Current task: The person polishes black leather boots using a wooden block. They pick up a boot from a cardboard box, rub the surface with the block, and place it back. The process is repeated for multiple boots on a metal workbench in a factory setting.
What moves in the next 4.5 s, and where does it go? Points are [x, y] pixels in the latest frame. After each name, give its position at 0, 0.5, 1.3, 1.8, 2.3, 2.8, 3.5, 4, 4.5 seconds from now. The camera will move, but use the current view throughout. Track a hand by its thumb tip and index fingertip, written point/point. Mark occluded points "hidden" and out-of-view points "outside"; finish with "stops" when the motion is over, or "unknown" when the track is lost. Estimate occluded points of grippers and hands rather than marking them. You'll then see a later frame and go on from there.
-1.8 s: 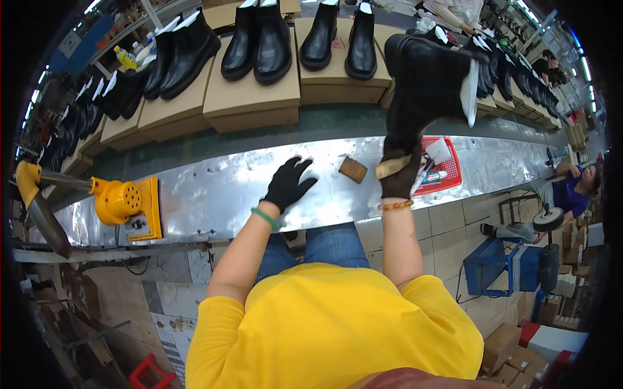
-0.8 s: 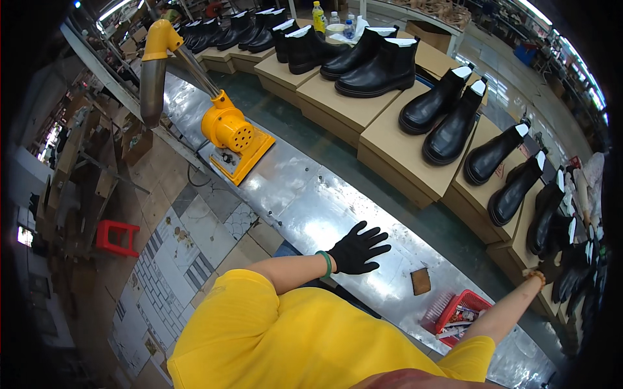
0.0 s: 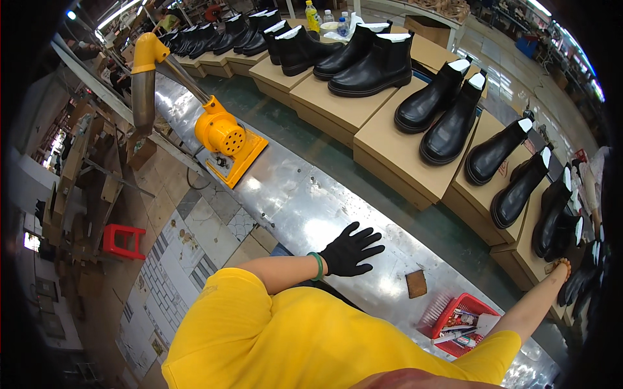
black leather ankle boot: [567, 238] [567, 253] [431, 277] [329, 218] [328, 206] [325, 208] [303, 221] [318, 230] [328, 255]
long wooden polishing block: hidden hidden [467, 340] [370, 287] [387, 267] [366, 267] [354, 260] [365, 263] [386, 264]
right hand: [574, 233]/[584, 238] [579, 252]/[585, 260] [515, 299]/[533, 284] [390, 239]/[400, 231] [377, 260]/[391, 254] [358, 263]/[369, 236] [333, 258]/[354, 229] [362, 254]/[359, 237] [368, 253]/[384, 235]

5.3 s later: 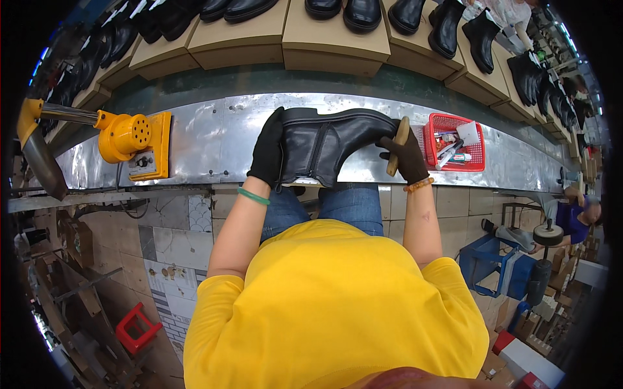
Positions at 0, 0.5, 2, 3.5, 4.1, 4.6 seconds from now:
black leather ankle boot: [326, 143] [397, 91] [490, 38] stops
black leather ankle boot: [178, 18] [178, 18] [178, 18] [208, 5] [187, 26] [227, 104]
long wooden polishing block: [398, 146] [388, 171] [475, 66] [317, 122] [315, 115] [312, 105]
left hand: [280, 123]/[283, 110] [326, 81]/[333, 60] [303, 163]/[296, 143] [193, 4]/[166, 4] [166, 17]/[162, 27] [210, 105]/[200, 98]
right hand: [382, 140]/[388, 127] [407, 143]/[401, 134] [499, 65]/[485, 57] [310, 126]/[313, 118] [308, 122]/[311, 114] [307, 112]/[311, 106]

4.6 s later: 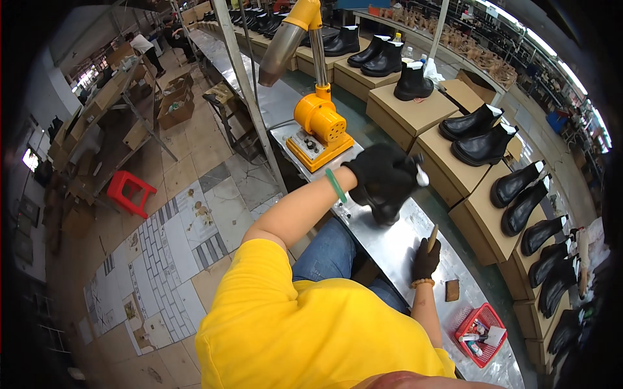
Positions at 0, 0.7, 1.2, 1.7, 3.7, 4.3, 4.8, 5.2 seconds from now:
black leather ankle boot: [391, 185] [417, 202] [426, 214] [411, 211] [284, 130] [336, 180] [414, 250] [412, 255]
long wooden polishing block: [431, 240] [454, 246] [458, 250] [441, 244] [407, 267] [416, 257] [463, 215] [459, 212]
left hand: [409, 182]/[403, 170] [431, 236]/[448, 225] [415, 207]/[417, 169] [395, 197]/[401, 181] [263, 109]/[268, 113] [315, 154]/[329, 155] [419, 216]/[428, 217] [420, 220]/[431, 218]
right hand: [425, 242]/[430, 240] [429, 243]/[451, 227] [438, 237]/[452, 231] [428, 230]/[437, 227] [405, 254]/[404, 253] [435, 245]/[425, 240] [500, 211]/[480, 209] [488, 201]/[471, 206]

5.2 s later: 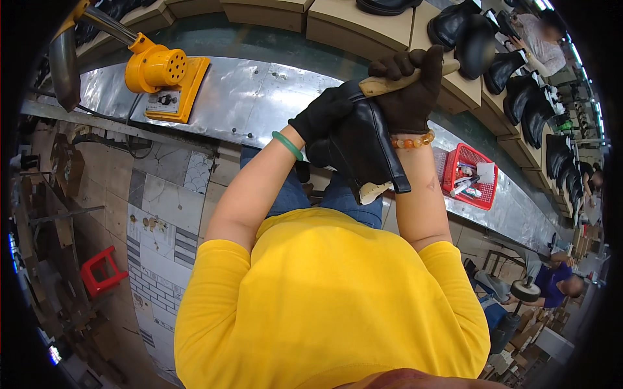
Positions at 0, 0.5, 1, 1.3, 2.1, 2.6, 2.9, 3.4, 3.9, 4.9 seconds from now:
black leather ankle boot: [362, 144] [364, 151] [316, 126] [277, 120] [282, 121] [287, 109] [285, 95] [305, 91] [319, 91] [343, 104]
long wooden polishing block: [404, 79] [406, 76] [380, 124] [344, 159] [389, 140] [386, 127] [386, 125] [381, 149] [365, 166] [365, 158]
left hand: [349, 98]/[361, 89] [357, 107]/[365, 94] [284, 93]/[321, 79] [274, 76]/[287, 68] [236, 88]/[245, 72] [268, 124]/[261, 103] [219, 98]/[249, 92] [233, 79]/[257, 87] [252, 58]/[276, 47] [320, 94]/[323, 83]
right hand: [444, 53]/[418, 64] [418, 42]/[403, 72] [373, 111]/[366, 102] [329, 158]/[329, 153] [366, 140]/[373, 107] [368, 126]/[371, 95] [374, 112]/[374, 97] [380, 127]/[371, 129] [359, 147]/[347, 150] [358, 146]/[356, 124]

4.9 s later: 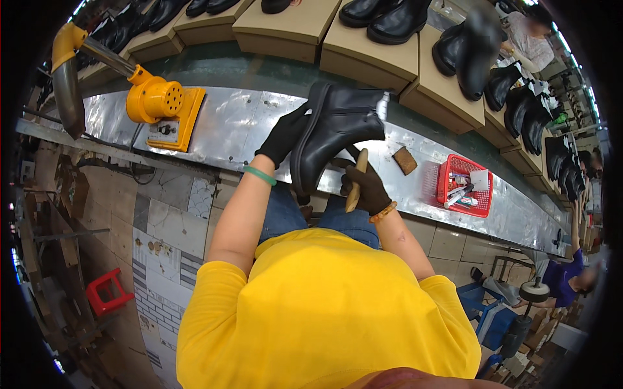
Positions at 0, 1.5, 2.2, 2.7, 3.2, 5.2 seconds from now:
black leather ankle boot: [333, 128] outside [408, 9] stops
long wooden polishing block: [356, 180] [356, 163] [358, 160] [361, 166] [364, 162] [389, 177]
left hand: [309, 120]/[313, 109] [310, 22]/[301, 3] unknown
right hand: [349, 169]/[346, 147] [344, 154]/[350, 146] [347, 150]/[352, 143] [351, 153]/[357, 144] [354, 152]/[360, 143] [378, 166]/[383, 158]

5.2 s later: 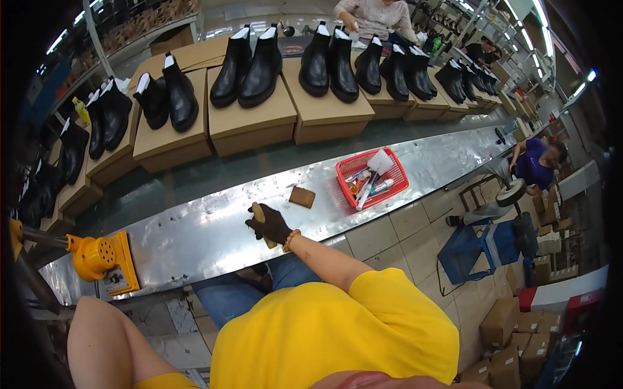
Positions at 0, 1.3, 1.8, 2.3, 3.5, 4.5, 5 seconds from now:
black leather ankle boot: [153, 101] [153, 101] [153, 101] [153, 101] [132, 181] [187, 238] [178, 242]
long wooden polishing block: [263, 224] [259, 224] [260, 223] [247, 201] [249, 200] [243, 208] [253, 216]
right hand: [247, 222]/[250, 212] [243, 223]/[246, 213] [243, 224]/[246, 214] [232, 198]/[236, 188] [235, 199]/[239, 192] [223, 208]/[218, 187] [241, 209]/[237, 188]

